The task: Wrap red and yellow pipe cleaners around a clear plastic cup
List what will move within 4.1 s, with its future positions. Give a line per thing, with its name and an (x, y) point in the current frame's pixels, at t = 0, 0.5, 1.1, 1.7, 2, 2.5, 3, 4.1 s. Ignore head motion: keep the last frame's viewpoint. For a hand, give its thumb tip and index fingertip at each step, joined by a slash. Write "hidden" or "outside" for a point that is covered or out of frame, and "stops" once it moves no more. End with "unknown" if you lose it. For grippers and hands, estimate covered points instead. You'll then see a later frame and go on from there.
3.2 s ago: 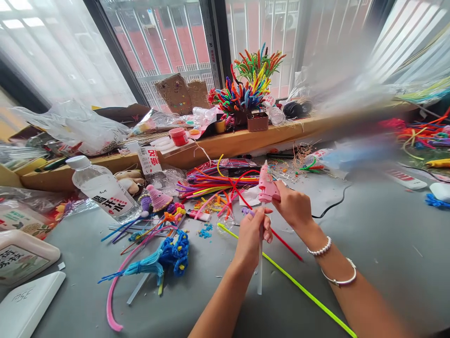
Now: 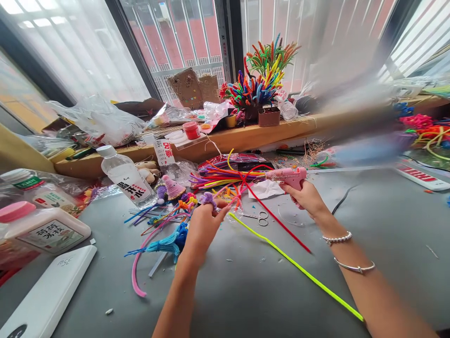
pink hot glue gun: (290, 177) (294, 171) (293, 171) (298, 167) (301, 169) (274, 186) (262, 210) (255, 212)
neon yellow pipe cleaner: (295, 265) (273, 241) (280, 218) (266, 200) (248, 177) (273, 160) (261, 179) (313, 221)
left hand: (231, 208)/(230, 208) (228, 200)/(227, 196) (226, 192)/(224, 193) (221, 190)/(219, 194) (203, 190)/(203, 192) (193, 191)/(193, 192) (205, 190)/(203, 194) (240, 198)/(238, 199)
right hand: (280, 184)/(290, 191) (288, 177)/(290, 183) (291, 174)/(291, 184) (298, 171)/(298, 181) (297, 173)/(299, 178) (280, 188)/(286, 195) (267, 208)/(276, 209) (256, 207)/(256, 182)

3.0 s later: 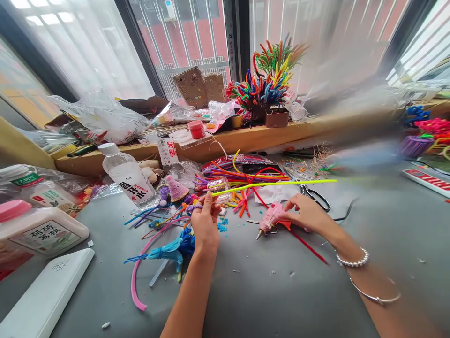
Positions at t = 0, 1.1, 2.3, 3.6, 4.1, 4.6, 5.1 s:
neon yellow pipe cleaner: (274, 183) (336, 232) (335, 234) (307, 168) (323, 149) (277, 165) (326, 202)
left hand: (212, 193)/(210, 196) (251, 203)/(248, 204) (259, 210)/(259, 212) (267, 214)/(267, 218) (269, 219)/(268, 220) (255, 207)/(257, 213) (258, 210)/(256, 218)
right hand: (278, 213)/(286, 215) (268, 213)/(268, 186) (271, 214)/(272, 191) (278, 203)/(276, 204) (280, 205)/(281, 207) (271, 211)/(271, 189) (264, 227)/(262, 195)

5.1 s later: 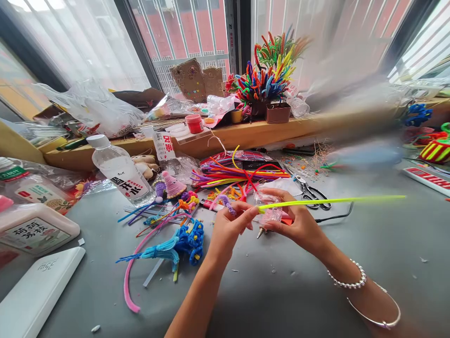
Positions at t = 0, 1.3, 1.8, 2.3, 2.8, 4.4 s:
pink hot glue gun: (271, 216) (276, 215) (282, 202) (296, 186) (298, 183) (302, 182)
neon yellow pipe cleaner: (330, 200) (258, 123) (247, 146) (249, 152) (255, 159) (254, 156)
left hand: (259, 208)/(257, 216) (225, 176)/(222, 179) (220, 186)/(219, 188) (220, 186)/(218, 189) (223, 188)/(221, 190) (224, 188)/(222, 191)
right hand: (264, 225)/(263, 192) (283, 217)/(289, 217) (287, 210)/(289, 205) (296, 195)/(312, 203) (298, 194)/(313, 202) (299, 192)/(312, 203)

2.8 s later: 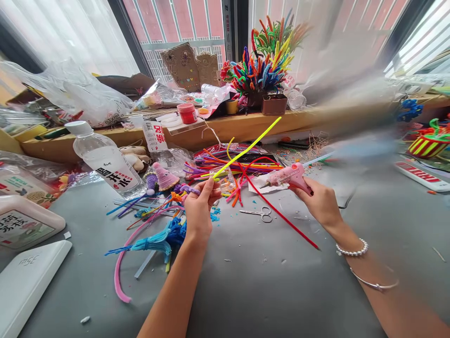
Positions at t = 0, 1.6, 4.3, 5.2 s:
pink hot glue gun: (291, 176) (295, 174) (324, 146) hidden
neon yellow pipe cleaner: (248, 150) (247, 148) (240, 148) (240, 146)
translucent glue stick: (321, 159) (320, 167) (299, 171) hidden
right hand: (291, 187)/(305, 194) (291, 185)/(304, 196) (328, 142)/(328, 159) unknown

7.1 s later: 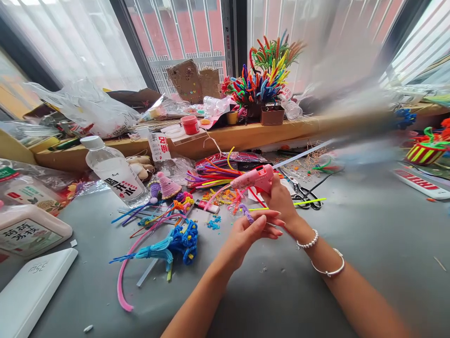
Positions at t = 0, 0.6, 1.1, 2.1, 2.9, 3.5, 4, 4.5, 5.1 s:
pink hot glue gun: (259, 179) (255, 175) (246, 182) (260, 183) (255, 186) (254, 187) (253, 188) (256, 184) (256, 184)
translucent glue stick: (304, 154) (310, 229) (260, 261) (249, 254) (246, 261) (245, 262) (245, 261) (247, 258) (249, 257)
left hand: (267, 218)/(280, 216) (260, 209)/(273, 212) (254, 206)/(265, 208) (259, 207)/(264, 215) (251, 205)/(257, 217) (250, 207)/(256, 217) (251, 207)/(254, 216) (252, 206)/(258, 214) (253, 207)/(260, 217)
right hand: (260, 188)/(263, 177) (264, 183)/(259, 176) (262, 187)/(257, 177) (265, 192)/(264, 185) (261, 194)/(261, 189) (258, 196)/(260, 190) (258, 197)/(260, 192) (261, 194)/(262, 186) (263, 189)/(266, 190)

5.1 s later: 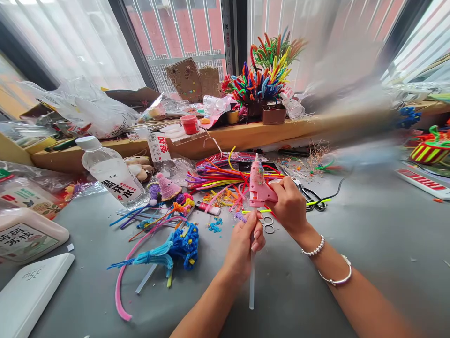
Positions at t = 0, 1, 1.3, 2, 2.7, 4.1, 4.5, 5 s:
right hand: (266, 191)/(269, 191) (267, 191)/(271, 195) (274, 193)/(269, 180) (267, 195)/(266, 191) stops

